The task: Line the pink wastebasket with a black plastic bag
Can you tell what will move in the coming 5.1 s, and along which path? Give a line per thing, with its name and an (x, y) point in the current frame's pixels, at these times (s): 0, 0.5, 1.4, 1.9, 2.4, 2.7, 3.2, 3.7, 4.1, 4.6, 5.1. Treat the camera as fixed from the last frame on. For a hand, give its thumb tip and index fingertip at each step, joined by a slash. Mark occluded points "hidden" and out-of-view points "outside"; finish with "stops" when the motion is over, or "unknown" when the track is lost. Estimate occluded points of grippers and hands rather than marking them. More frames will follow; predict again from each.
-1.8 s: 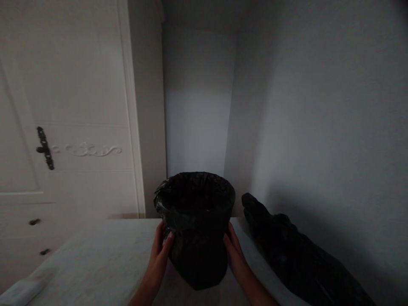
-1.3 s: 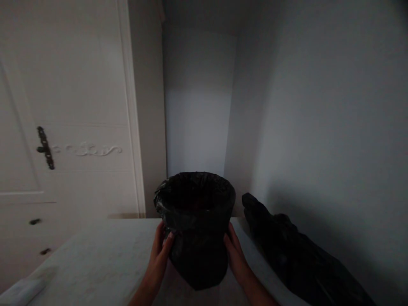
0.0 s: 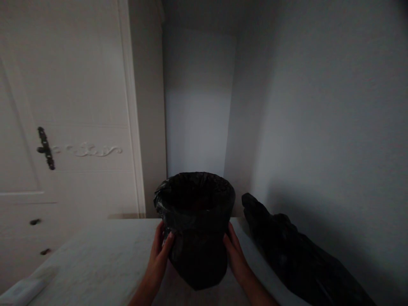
pink perforated wastebasket: (196, 231) (196, 231) (196, 231) (196, 231) (193, 230) (194, 232) (197, 245) stops
empty black plastic bag: (196, 226) (196, 226) (196, 226) (196, 226) (192, 225) (192, 223) (194, 224) (195, 206) (196, 201) stops
left hand: (170, 231)/(168, 219) (170, 231)/(168, 219) (169, 231)/(165, 219) (169, 231)/(166, 218) (160, 228)/(158, 218) (156, 225)/(148, 212) (158, 233)/(155, 226) (148, 211)/(148, 196) (159, 208)/(146, 182) (180, 215)/(166, 185) (180, 213)/(166, 188)
right hand: (223, 232)/(222, 216) (223, 231)/(222, 215) (223, 232)/(221, 216) (223, 231)/(221, 215) (227, 227)/(223, 217) (233, 226)/(234, 213) (236, 215)/(230, 216) (244, 199)/(245, 192) (242, 199)/(240, 190) (219, 228)/(221, 201) (237, 212)/(223, 203)

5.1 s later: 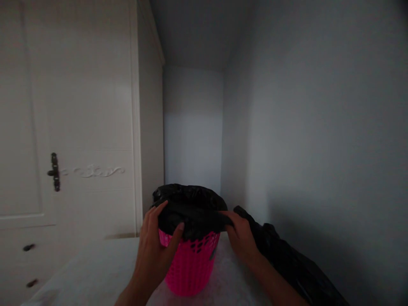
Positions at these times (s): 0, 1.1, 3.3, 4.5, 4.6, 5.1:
pink perforated wastebasket: (191, 252) (191, 252) (191, 252) (191, 239) (192, 238) (197, 238)
empty black plastic bag: (191, 212) (190, 207) (87, 252) (88, 264) stops
black plastic bag with trash: (291, 263) (291, 263) (291, 263) (285, 269) (282, 260) (266, 198)
left hand: (178, 223)/(167, 202) (172, 220)/(173, 196) (105, 262)/(106, 251) (165, 249)/(169, 240) (167, 248)/(171, 241) (171, 248)/(178, 242)
right hand: (225, 221)/(214, 214) (211, 206)/(214, 208) (149, 213)/(140, 212) (273, 248)/(265, 241) (270, 235)/(268, 233) (256, 160)/(260, 165)

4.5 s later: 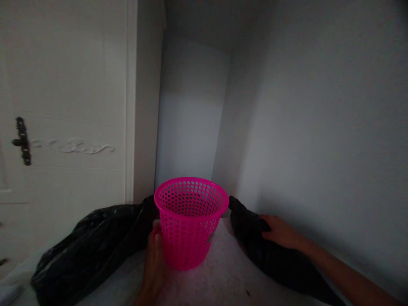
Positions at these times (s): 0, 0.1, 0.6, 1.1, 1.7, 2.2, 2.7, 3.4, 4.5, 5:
pink perforated wastebasket: (189, 224) (190, 223) (196, 223) (199, 232) stops
black plastic bag with trash: (275, 252) (274, 244) (272, 189) (218, 146) (206, 187) (208, 199) (207, 191) (213, 192) (207, 194) (205, 190)
left hand: (162, 232)/(164, 223) (163, 232)/(166, 224) (168, 231)/(174, 225) (152, 219)/(151, 208) (192, 177)/(191, 177) (200, 181)/(204, 178) (182, 162)/(185, 165) (196, 164)/(193, 167) (182, 171)/(187, 171) (184, 160)/(173, 157)
right hand: (265, 233)/(257, 227) (263, 222)/(260, 220) (265, 150)/(268, 157) (232, 124)/(234, 119) (210, 168)/(209, 164) (206, 190)/(210, 180) (224, 171)/(225, 177) (224, 170)/(224, 178) (221, 178)/(220, 185) (220, 180)/(218, 188)

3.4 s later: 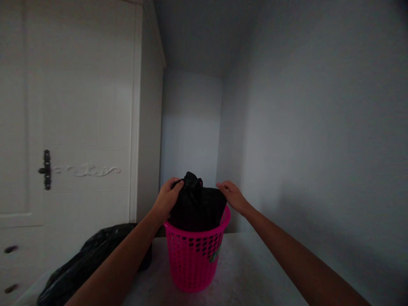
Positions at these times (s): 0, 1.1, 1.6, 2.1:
left hand: (187, 182)/(186, 184) (177, 189)/(181, 188) (175, 180)/(167, 177) (148, 183)/(144, 174)
right hand: (216, 184)/(218, 192) (214, 193)/(214, 200) (213, 195)/(212, 202) (225, 193)/(222, 192)

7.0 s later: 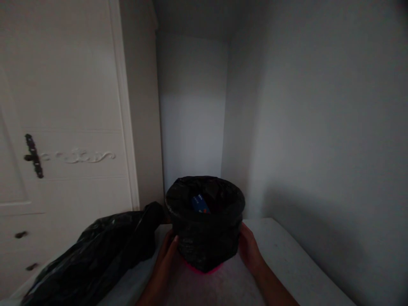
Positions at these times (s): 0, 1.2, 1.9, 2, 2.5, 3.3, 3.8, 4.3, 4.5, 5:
pink perforated wastebasket: (205, 241) (206, 241) (206, 241) (206, 241) (205, 241) (206, 241) (205, 241) (205, 241) (203, 243) (196, 263)
right hand: (237, 223)/(231, 220) (237, 223)/(231, 220) (238, 223)/(231, 219) (237, 223)/(231, 219) (238, 223)/(231, 219) (238, 222)/(230, 220) (238, 222)/(231, 220) (240, 221)/(230, 218) (244, 221)/(232, 217) (246, 212)/(238, 218)

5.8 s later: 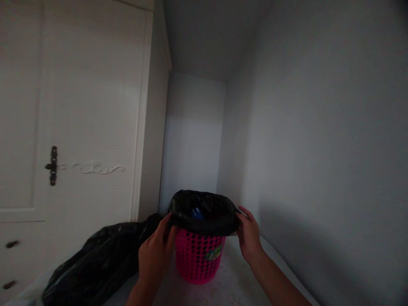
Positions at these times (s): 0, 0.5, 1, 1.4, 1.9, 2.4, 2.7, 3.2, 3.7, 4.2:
black plastic bag with trash: (203, 216) (203, 215) (200, 213) (200, 214) (199, 210) (194, 212) (197, 202) (198, 187) (199, 184) (199, 192)
left hand: (171, 226)/(171, 217) (175, 221)/(173, 207) (181, 210)/(182, 208) (176, 196)/(176, 194) (176, 177)/(170, 175) (200, 179)/(196, 172) (181, 195)/(182, 188) unknown
right hand: (235, 212)/(238, 206) (234, 210)/(236, 202) (232, 207)/(231, 201) (232, 220)/(225, 205) (222, 196)/(220, 197) (192, 199)/(189, 182) (204, 174)/(192, 165) (209, 144)/(204, 133) (216, 135)/(213, 140) (211, 159)/(212, 165)

